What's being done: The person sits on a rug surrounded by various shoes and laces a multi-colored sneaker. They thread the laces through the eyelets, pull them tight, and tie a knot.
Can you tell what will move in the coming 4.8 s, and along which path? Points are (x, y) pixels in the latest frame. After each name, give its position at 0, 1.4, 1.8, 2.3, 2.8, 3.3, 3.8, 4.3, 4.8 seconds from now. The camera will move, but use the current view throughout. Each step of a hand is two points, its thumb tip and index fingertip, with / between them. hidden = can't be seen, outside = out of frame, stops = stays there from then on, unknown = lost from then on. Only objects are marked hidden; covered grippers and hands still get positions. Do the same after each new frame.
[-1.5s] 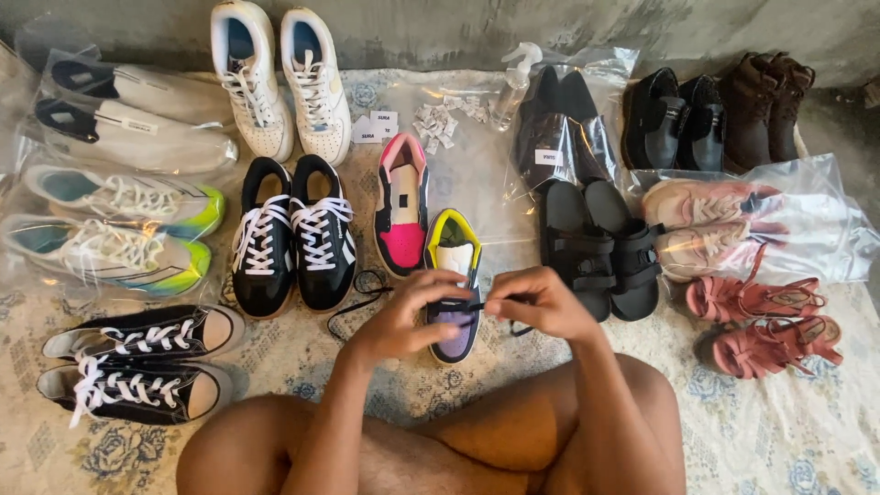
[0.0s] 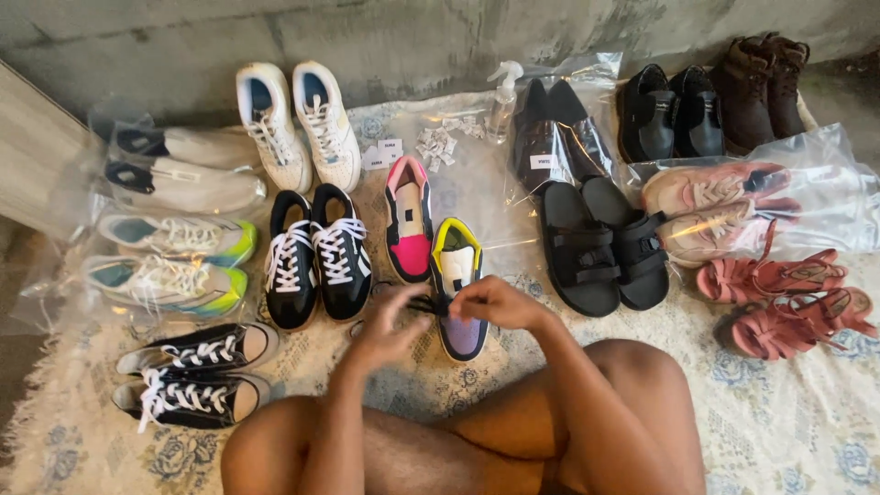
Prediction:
black shoelace: (435, 308) (438, 286) (433, 302) (435, 308) (438, 309) (451, 314) (459, 300) (471, 302) (468, 310)
left hand: (424, 324)/(425, 288) (352, 300)/(349, 322) (362, 322)/(348, 349) (378, 335)/(363, 350) (374, 309)/(376, 304) (466, 315)/(470, 308) (454, 305)/(458, 311) (467, 315)/(470, 322) (404, 360)/(403, 371)
right hand: (460, 310)/(451, 318) (539, 230)/(542, 239) (541, 228)/(548, 237) (530, 232)/(537, 243) (525, 239)/(532, 246) (475, 295)/(483, 292) (483, 311)/(474, 279) (491, 285)/(485, 282) (552, 261)/(544, 253)

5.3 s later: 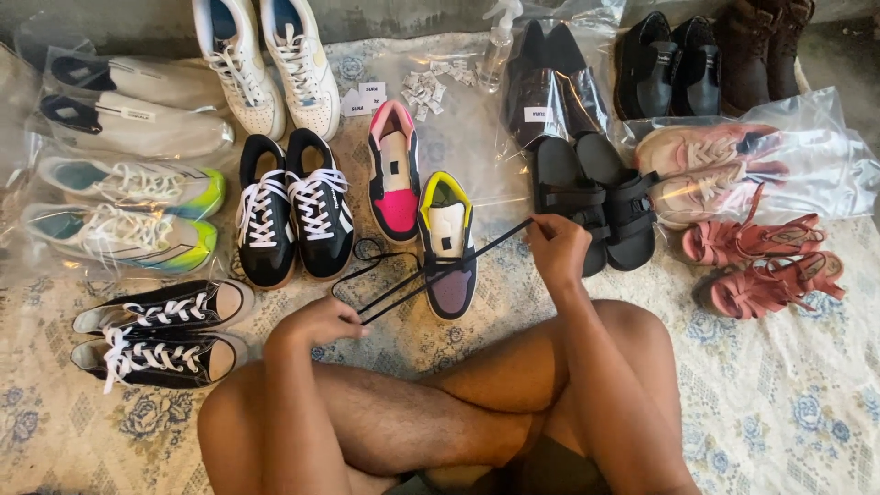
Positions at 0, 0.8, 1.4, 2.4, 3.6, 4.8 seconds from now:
black shoelace: (443, 269) (462, 269) (467, 276) (469, 278) (447, 262) (437, 261)
left hand: (367, 334)/(359, 330) (448, 262)/(454, 255) (456, 264)/(466, 255) (457, 261)/(461, 257) (426, 259)/(421, 260) (368, 270)/(373, 276)
right hand: (532, 229)/(529, 219) (490, 254)/(489, 241) (477, 260)/(479, 249) (474, 260)/(479, 251) (472, 256)/(470, 246) (539, 260)/(550, 281)

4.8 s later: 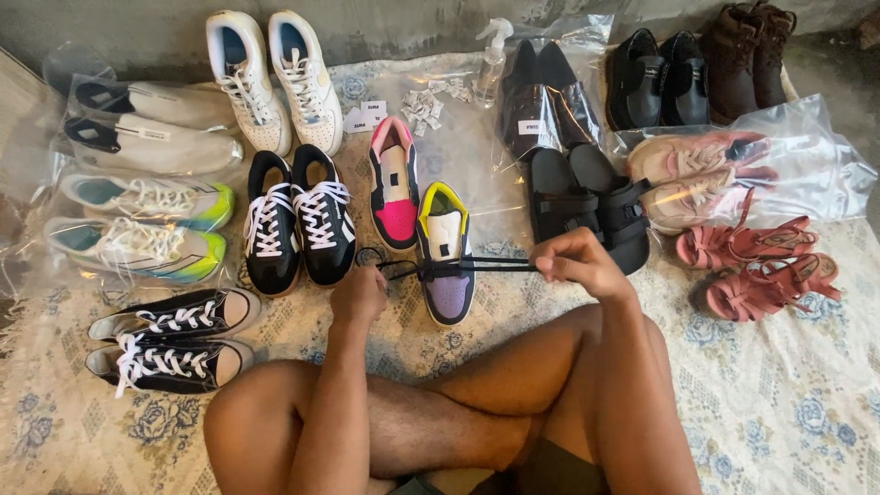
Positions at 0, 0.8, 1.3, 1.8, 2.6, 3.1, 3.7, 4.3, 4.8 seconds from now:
left hand: (376, 279)/(381, 285) (376, 282)/(380, 288) (374, 282)/(377, 292) (378, 274)/(378, 278) (460, 298)/(438, 245) (457, 298)/(436, 246) (453, 280)/(441, 246) (432, 277)/(430, 276) (366, 300)/(368, 299)
right hand: (539, 264)/(551, 284) (553, 226)/(557, 249) (531, 235)/(545, 266) (465, 288)/(470, 271) (472, 276)/(476, 274) (474, 275)/(478, 277) (473, 280)/(481, 279) stops

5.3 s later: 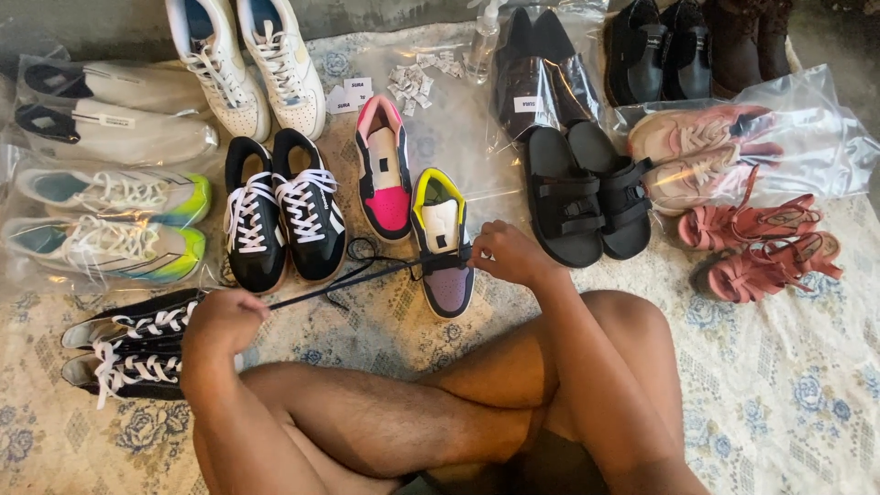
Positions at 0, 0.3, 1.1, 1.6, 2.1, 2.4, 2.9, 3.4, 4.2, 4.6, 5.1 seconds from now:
black shoelace: (410, 264) (413, 270) (453, 258) (441, 260) (432, 262) (432, 263) (453, 257) (449, 258) (440, 261) (439, 261) (448, 261)
left hand: (264, 321)/(267, 314) (294, 312)/(293, 307) (442, 256)/(437, 256) (404, 262)/(400, 265) (389, 271)/(387, 277) (388, 279)/(388, 284) (447, 257)/(438, 257) (433, 255)/(430, 259) (410, 264)/(410, 271) (407, 266)/(406, 274) (440, 280)/(436, 285)
right hand: (475, 263)/(481, 262) (475, 261)/(483, 260) (476, 260)/(483, 259) (480, 254)/(482, 256) (478, 252)/(480, 251) (481, 246)/(479, 245) (468, 242)/(477, 243) (465, 243)/(475, 244) (464, 244)/(472, 244) (463, 243)/(470, 244) (460, 238)/(468, 271)

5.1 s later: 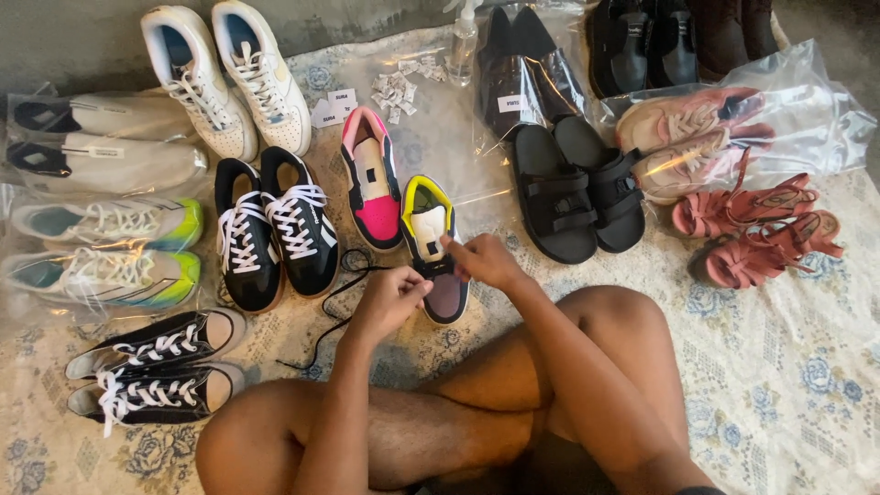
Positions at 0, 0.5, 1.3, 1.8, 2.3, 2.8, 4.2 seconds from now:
black shoelace: (435, 268) (436, 263) (428, 265) (419, 267) (384, 265) (395, 262) (435, 267)
left hand: (427, 288)/(424, 293) (418, 263)/(404, 259) (363, 259)/(372, 277) (279, 263)/(291, 272) (91, 345)/(132, 366) outside (417, 266)/(411, 277)
right hand: (445, 243)/(457, 276) (473, 239)/(473, 251) (492, 234)/(482, 248) (537, 193)/(525, 218) (669, 186)/(654, 204) (800, 260)/(792, 275) (459, 261)/(459, 265)

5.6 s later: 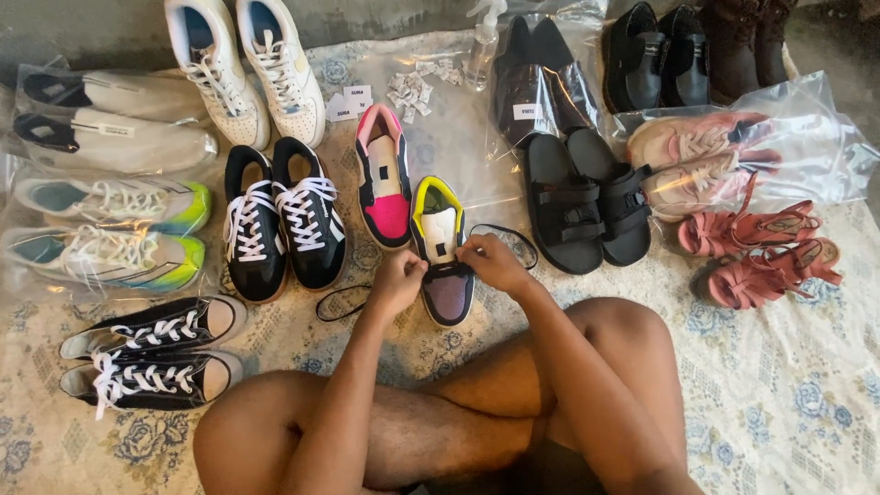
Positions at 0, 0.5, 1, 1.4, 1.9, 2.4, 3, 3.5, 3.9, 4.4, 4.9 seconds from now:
left hand: (428, 268)/(426, 270) (383, 246)/(384, 254) (440, 276)/(438, 268) (442, 272)/(438, 266) (439, 274)/(435, 271) (434, 277)/(433, 273) (429, 277)/(427, 267) (422, 275)/(427, 260) (428, 274)/(432, 256) (423, 275)/(427, 258) (422, 276)/(425, 261)
right hand: (461, 254)/(460, 258) (503, 223)/(506, 222) (458, 277)/(457, 271) (457, 278)/(460, 272) (454, 276)/(462, 275) (459, 276)/(462, 272) (458, 274)/(463, 272) (463, 269)/(460, 266) (457, 275)/(462, 265) (458, 280)/(459, 270) (458, 278)/(461, 275)

